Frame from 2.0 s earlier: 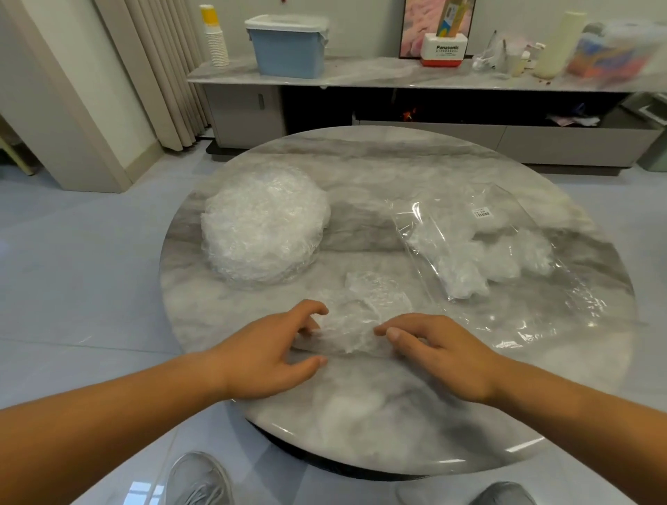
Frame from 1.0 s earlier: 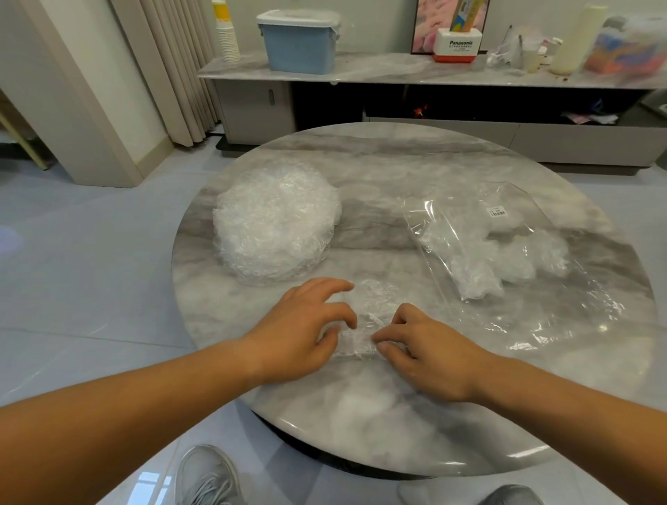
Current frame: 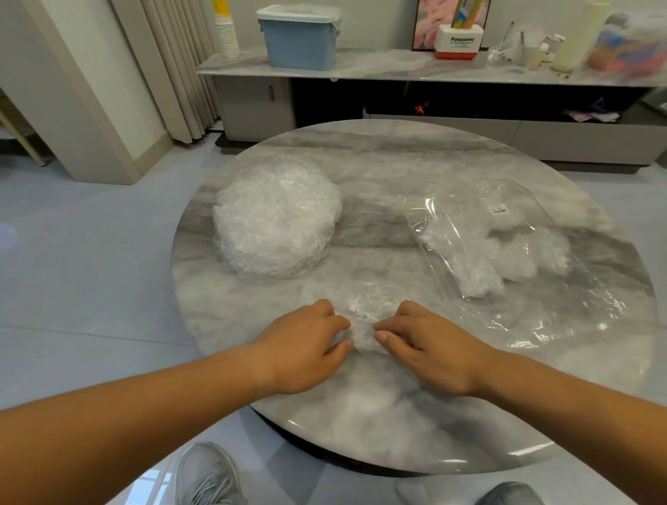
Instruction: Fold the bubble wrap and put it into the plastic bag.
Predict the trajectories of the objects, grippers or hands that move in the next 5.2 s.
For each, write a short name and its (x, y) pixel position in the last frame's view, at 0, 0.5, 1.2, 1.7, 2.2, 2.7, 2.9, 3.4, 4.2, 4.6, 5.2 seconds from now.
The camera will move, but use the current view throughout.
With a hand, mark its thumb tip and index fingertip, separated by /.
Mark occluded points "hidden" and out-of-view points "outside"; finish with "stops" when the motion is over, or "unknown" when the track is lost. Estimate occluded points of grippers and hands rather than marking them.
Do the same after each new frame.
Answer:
clear crinkled plastic wrap: (356, 318) (365, 324) (348, 333) (347, 334) (340, 334) (334, 339) (332, 340) (357, 337) (358, 340) (367, 343) (362, 363)
left hand: (352, 339)/(340, 343) (350, 350)/(356, 303) (349, 295)/(324, 256) (343, 319)/(306, 319) (334, 316)/(310, 306) (337, 325)/(308, 305) (337, 320)/(302, 313) (360, 317)/(356, 313) (359, 319)/(376, 301) (364, 320)/(360, 303) (372, 342)/(345, 332)
right hand: (378, 334)/(386, 355) (356, 285)/(365, 286) (377, 377)/(362, 345) (373, 379)/(354, 327) (369, 367)/(351, 328) (359, 380)/(349, 355) (360, 382)/(348, 355) (358, 395)/(343, 355) (381, 395)/(356, 356) (391, 397)/(375, 357) (396, 361)/(381, 348)

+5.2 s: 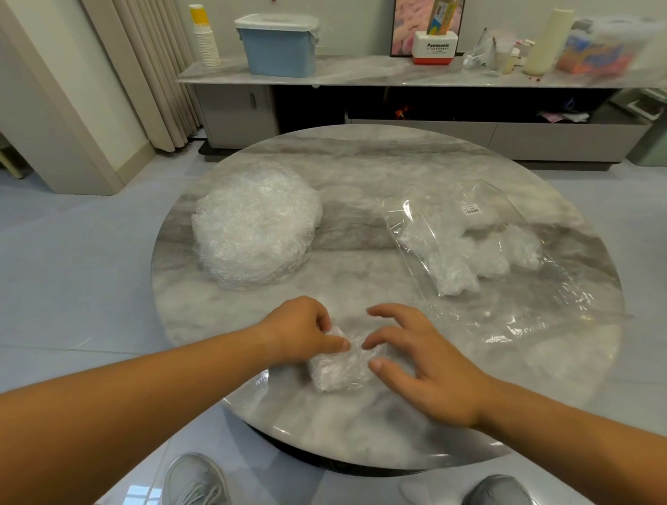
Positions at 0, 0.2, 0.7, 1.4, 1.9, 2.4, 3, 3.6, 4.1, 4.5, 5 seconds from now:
clear crinkled plastic wrap: (343, 364) (347, 361) (354, 360) (357, 342) (338, 342) (366, 330) (484, 289) (531, 340) (520, 298) (536, 284) (537, 277)
left hand: (352, 344)/(326, 335) (349, 342)/(320, 338) (357, 340)/(338, 330) (350, 315)/(354, 333) (352, 321)/(349, 324) (368, 309)/(363, 305) (464, 286)/(463, 297) (513, 369)/(492, 306) (512, 370)/(501, 301) (498, 380)/(487, 316) (495, 374)/(485, 314)
right hand: (371, 361)/(359, 349) (367, 340)/(365, 355) (363, 336)/(379, 340) (355, 354)/(351, 329) (359, 398)/(339, 357) (382, 302)/(368, 317) (547, 263)/(512, 292) (585, 280)/(543, 338) (584, 266)/(523, 303) (604, 263)/(548, 277) (616, 264)/(573, 290)

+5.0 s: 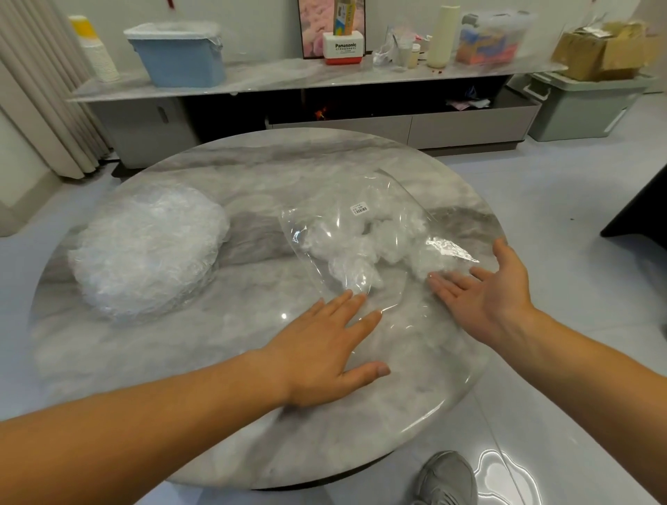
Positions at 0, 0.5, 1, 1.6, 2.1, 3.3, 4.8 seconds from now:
clear crinkled plastic wrap: (435, 260) (414, 266) stops
clear crinkled plastic wrap: hidden hidden hidden hidden hidden (230, 344) (230, 366)
left hand: (383, 367)/(381, 307) (365, 338)/(366, 296) (153, 255)/(152, 248) (156, 264)/(163, 259) (184, 271)/(171, 262) (196, 391)/(211, 333) (207, 381)/(196, 382)
right hand: (488, 240)/(466, 267) (438, 237)/(426, 252) (208, 257)/(219, 284) (203, 271)/(207, 289) (216, 277)/(224, 295) (252, 391)/(288, 403) (259, 365)/(267, 365)

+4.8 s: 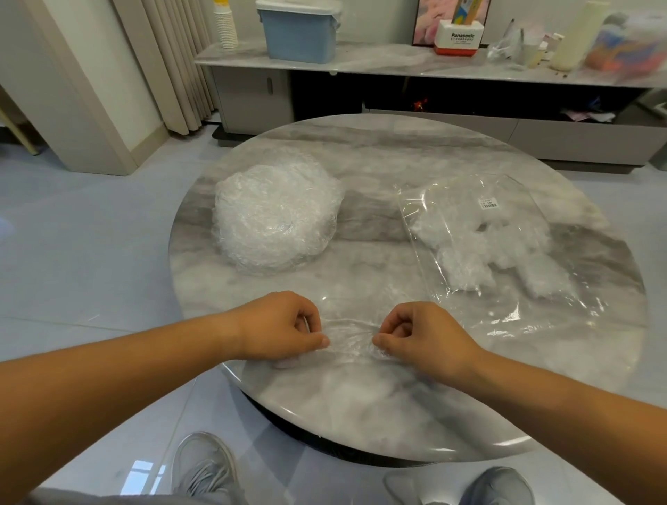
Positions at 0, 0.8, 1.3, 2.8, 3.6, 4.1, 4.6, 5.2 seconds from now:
clear crinkled plastic wrap: (349, 333) (338, 332) (352, 338) (338, 340) (329, 335) (326, 330) (326, 324) (357, 328)
left hand: (330, 341)/(316, 340) (341, 310)/(314, 280) (354, 302)/(332, 275) (342, 327)/(301, 321) (341, 320)/(322, 302) (331, 313)/(294, 307) (343, 296)/(309, 292) (365, 318)/(366, 306)
right hand: (373, 339)/(383, 341) (376, 336)/(381, 308) (371, 298)/(381, 272) (373, 397)/(358, 364) (363, 355)/(354, 327) (358, 382)/(345, 346) (352, 381)/(341, 344) (374, 398)/(355, 347)

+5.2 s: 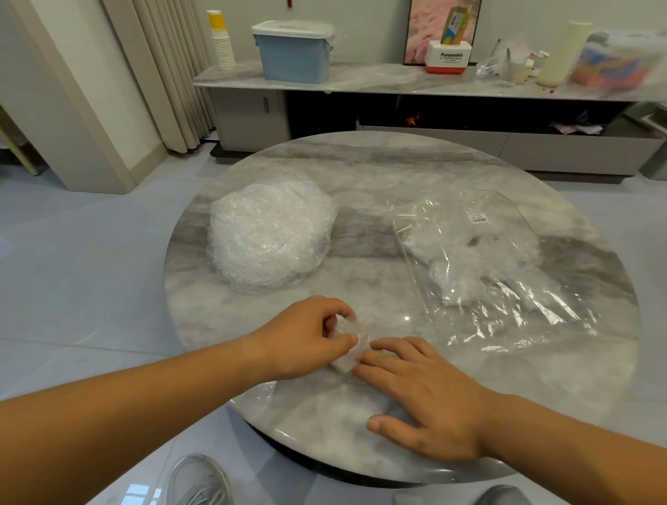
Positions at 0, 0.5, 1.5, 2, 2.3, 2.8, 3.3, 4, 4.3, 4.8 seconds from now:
clear crinkled plastic wrap: (350, 347) (358, 351) (363, 367) (360, 374) (371, 373) (363, 368) (347, 367) (409, 315) (471, 314) (544, 340)
left hand: (358, 336)/(359, 324) (360, 345)/(360, 356) (355, 366)/(360, 348) (356, 378)/(358, 345) (357, 385)/(357, 362) (350, 351)/(344, 369) (357, 359)/(338, 341) (403, 302)/(394, 301) (464, 302)/(451, 306) (520, 353)/(504, 352)
right hand: (368, 419)/(349, 366) (388, 402)/(369, 363) (384, 345)/(378, 337) (375, 368)/(392, 391) (382, 326)/(381, 356) (377, 338)/(359, 322) (364, 439)/(353, 393) (444, 301)/(417, 316) (505, 300)/(476, 314) (594, 293)/(553, 339)

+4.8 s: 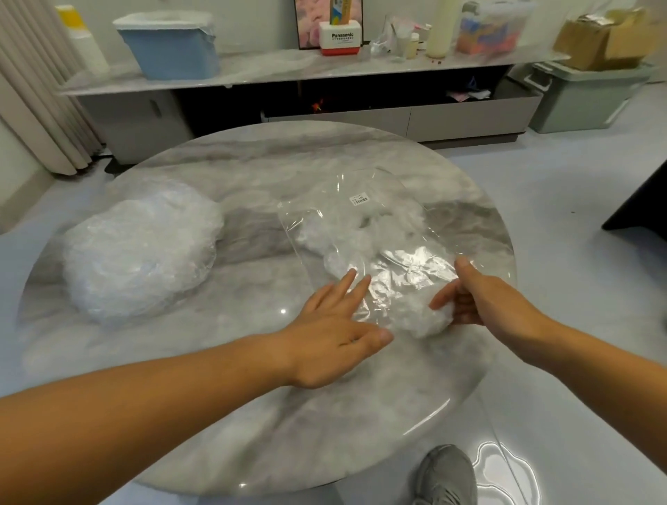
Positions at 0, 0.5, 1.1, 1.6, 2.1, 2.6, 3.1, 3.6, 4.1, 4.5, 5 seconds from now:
clear crinkled plastic wrap: (422, 310) (406, 312) (416, 267) hidden hidden hidden hidden hidden hidden hidden hidden
clear crinkled plastic wrap: hidden hidden hidden hidden hidden hidden (168, 269) (211, 330) (208, 342) (227, 346) (227, 346)
left hand: (390, 332)/(390, 329) (380, 351)/(390, 287) (368, 369)/(382, 313) (298, 297)/(294, 266) (165, 270)/(163, 277) (170, 283)/(177, 298) (183, 344)/(191, 292) (218, 429)/(236, 362) (209, 397)/(216, 340) (198, 360)/(199, 370) (217, 368)/(194, 371)
right hand: (456, 255)/(431, 307) (452, 258)/(414, 308) (444, 245)/(420, 271) (363, 264)/(353, 293) (206, 296)/(218, 316) (198, 301)/(207, 318) (217, 301)/(231, 318) (245, 423)/(245, 410) (241, 358)/(234, 356) (253, 345)/(243, 349) (243, 352)/(249, 351)

